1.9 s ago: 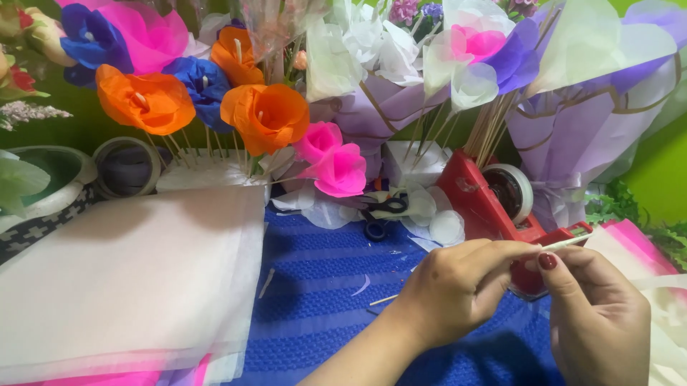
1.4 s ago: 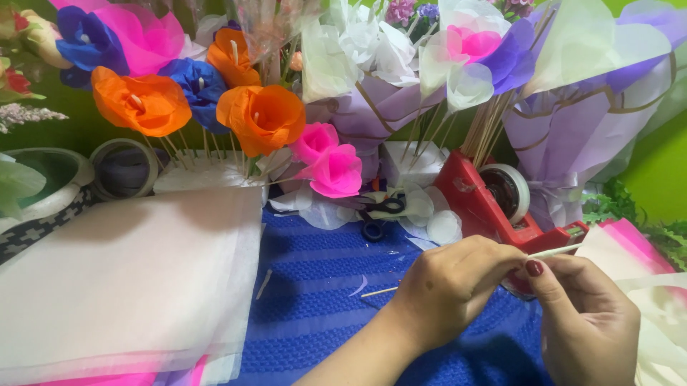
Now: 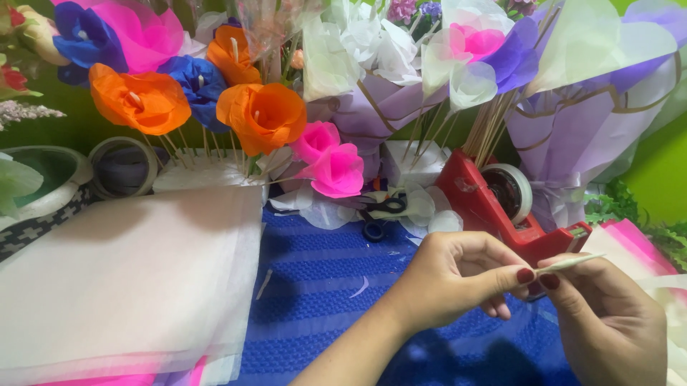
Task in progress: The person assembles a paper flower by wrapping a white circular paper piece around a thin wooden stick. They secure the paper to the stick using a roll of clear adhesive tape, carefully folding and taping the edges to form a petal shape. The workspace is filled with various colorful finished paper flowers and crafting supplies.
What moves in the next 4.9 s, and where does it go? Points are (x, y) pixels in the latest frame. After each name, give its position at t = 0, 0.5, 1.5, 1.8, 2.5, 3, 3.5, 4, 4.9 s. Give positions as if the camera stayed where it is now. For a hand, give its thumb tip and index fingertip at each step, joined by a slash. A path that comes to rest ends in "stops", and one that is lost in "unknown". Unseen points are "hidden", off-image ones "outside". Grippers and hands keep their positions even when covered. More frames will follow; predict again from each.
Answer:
thin wooden stick with white tip: (536, 272) (531, 270) (509, 268) (494, 239) (454, 263) (452, 263) (447, 264) (451, 270) (458, 266)
left hand: (526, 275)/(524, 276) (520, 278)/(522, 278) (507, 272)/(497, 274) (493, 248)/(518, 229) (483, 264)/(520, 251) (486, 264)/(512, 250) (488, 261)/(519, 254) (534, 275)/(537, 277) (501, 262)/(509, 262)
right hand: (549, 279)/(545, 272) (540, 274)/(543, 270) (522, 268)/(518, 263) (615, 222)/(613, 212) (578, 242)/(579, 259) (583, 262)/(581, 259) (561, 256)/(551, 269) (575, 281)/(562, 284) (562, 278)/(571, 241)

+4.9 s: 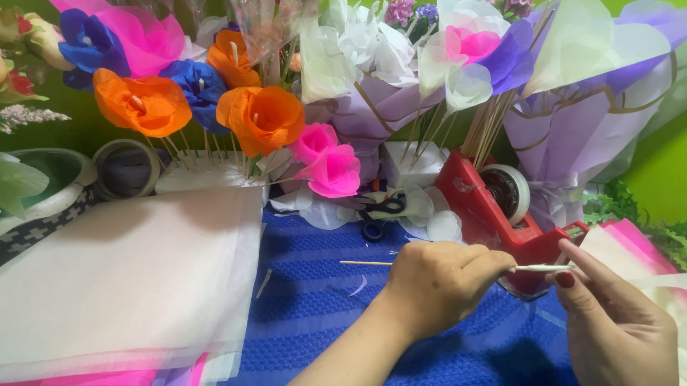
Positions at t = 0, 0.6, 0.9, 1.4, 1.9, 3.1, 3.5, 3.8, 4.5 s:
thin wooden stick with white tip: (456, 266) (457, 275) (469, 273) (464, 266) (446, 264) (436, 268) (437, 210) (425, 227) (509, 232)
left hand: (499, 262)/(507, 262) (499, 271)/(486, 292) (505, 278)/(498, 274) (492, 264)/(496, 263) (478, 262)/(473, 261) (477, 261)/(475, 265) (441, 216)/(447, 203) (419, 199)/(419, 197) (428, 246)/(431, 248)
right hand: (560, 278)/(570, 241) (547, 280)/(536, 262) (558, 263)/(553, 266) (538, 246)/(538, 248) (508, 248)/(501, 245) (516, 246)/(503, 246) (502, 245)/(489, 240) (448, 263)/(435, 245) (495, 239)/(474, 234)

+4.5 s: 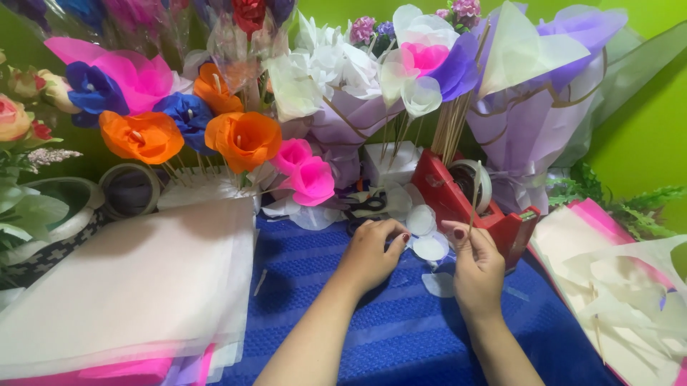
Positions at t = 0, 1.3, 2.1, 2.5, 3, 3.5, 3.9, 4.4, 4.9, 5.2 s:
thin wooden stick with white tip: (471, 220) (461, 219) (507, 209) (523, 214) (466, 202) (454, 214) (456, 222) (448, 228) stops
white paper circle: hidden hidden hidden hidden (428, 216) (420, 208) (412, 203) (406, 192) (410, 186) (412, 184)
left hand: (405, 237)/(409, 239) (400, 236)/(403, 235) (413, 233)/(415, 234) (423, 205)/(413, 192) (420, 217)/(416, 209) (414, 208)/(410, 205) (405, 205)/(398, 197) (402, 192)/(395, 188) (402, 192)/(401, 185) (412, 198)/(412, 180)
right hand: (459, 227)/(444, 224) (459, 230)/(433, 228) (489, 230)/(478, 210) (503, 232)/(490, 213) (466, 235)/(467, 205) (462, 246)/(456, 215) (469, 254)/(457, 222) (465, 257)/(450, 232) (464, 257)/(450, 230) (470, 256)/(453, 232)

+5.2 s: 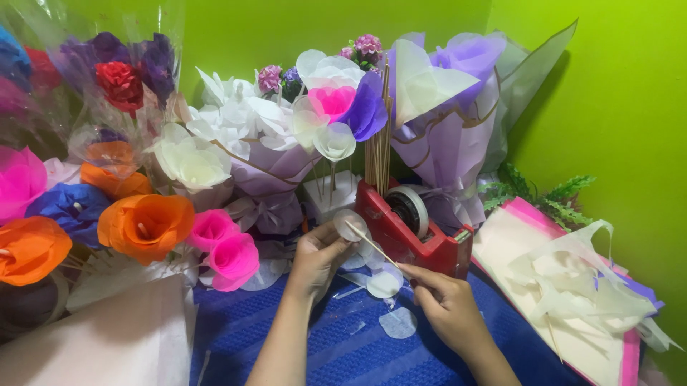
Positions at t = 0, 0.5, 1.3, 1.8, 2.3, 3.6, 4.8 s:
thin wooden stick with white tip: (397, 266) (399, 272) (408, 300) (411, 299) (408, 296) (415, 304) (421, 280)
white paper circle: (350, 225) (345, 232) (346, 243) (350, 243) (348, 243) (354, 247) (352, 250)
piece of clear tape: hidden hidden hidden (444, 207) (462, 237) (466, 231) (464, 247)
left hand: (352, 240)/(350, 221) (354, 234)/(350, 233) (360, 249)/(356, 247) (368, 247)/(362, 241) (359, 250)/(355, 248) (365, 254)/(362, 252) (364, 256)/(354, 257)
right hand: (419, 289)/(399, 267) (422, 295)/(396, 272) (479, 221)/(466, 218) (449, 215)/(451, 228) (469, 243)/(462, 256) (474, 235)/(482, 246) (465, 252)/(480, 268)

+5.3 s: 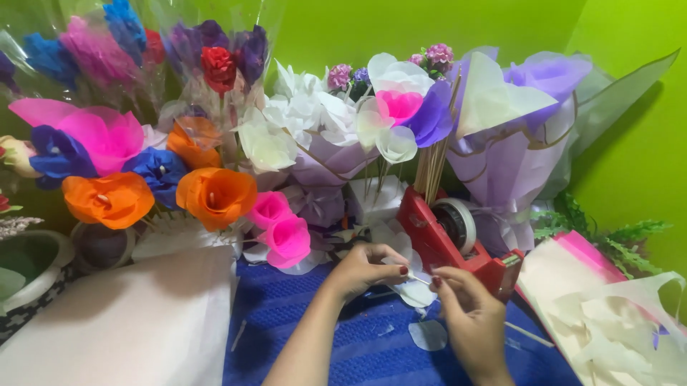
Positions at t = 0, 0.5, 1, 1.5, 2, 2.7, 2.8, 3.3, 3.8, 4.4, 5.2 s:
thin wooden stick with white tip: (464, 298) (495, 300) (501, 300) (501, 299) (500, 284) (501, 290) (502, 291) (505, 300) (509, 303) (505, 289) (511, 280)
white paper circle: (394, 265) (407, 270) (416, 273) (423, 281) (424, 274) (427, 276) (427, 275) (419, 275) hidden hidden (425, 264)
left hand: (408, 271)/(407, 267) (420, 271)/(422, 263) (425, 280)/(425, 266) (428, 283)/(432, 272) (425, 277)/(427, 262) (430, 281)/(431, 267) (431, 281)/(432, 267) (442, 282)/(442, 279) (460, 286)/(469, 298) (440, 265)/(459, 270) (443, 268)/(445, 250)
right hand: (438, 286)/(433, 272) (430, 284)/(428, 278) (432, 282)/(431, 273) (438, 276)/(435, 275) (446, 278)/(441, 277) (439, 276)/(439, 271) (440, 278)/(442, 265) (449, 274)/(451, 261) (470, 283)/(458, 261) (448, 279)/(451, 263) (447, 281)/(447, 261)

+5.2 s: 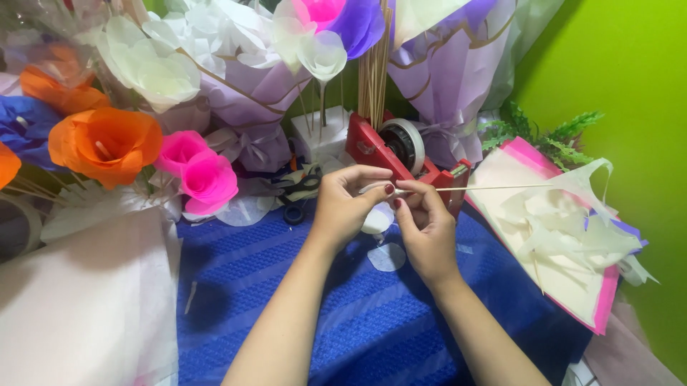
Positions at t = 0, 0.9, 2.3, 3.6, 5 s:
thin wooden stick with white tip: (459, 189) (460, 203) (471, 210) (483, 228) (484, 231)
white paper circle: (375, 189) (379, 198) (390, 212) (390, 200) (395, 197)
white paper circle: hidden hidden hidden (359, 192) (365, 180)
left hand: (393, 189)/(393, 170) (389, 196)/(394, 186) (393, 203)/(394, 215) (362, 182)/(365, 189) (357, 194)/(372, 193)
right hand: (398, 202)/(397, 181) (398, 205)/(395, 193) (408, 201)/(405, 205) (412, 202)/(406, 200) (415, 201)/(410, 199)

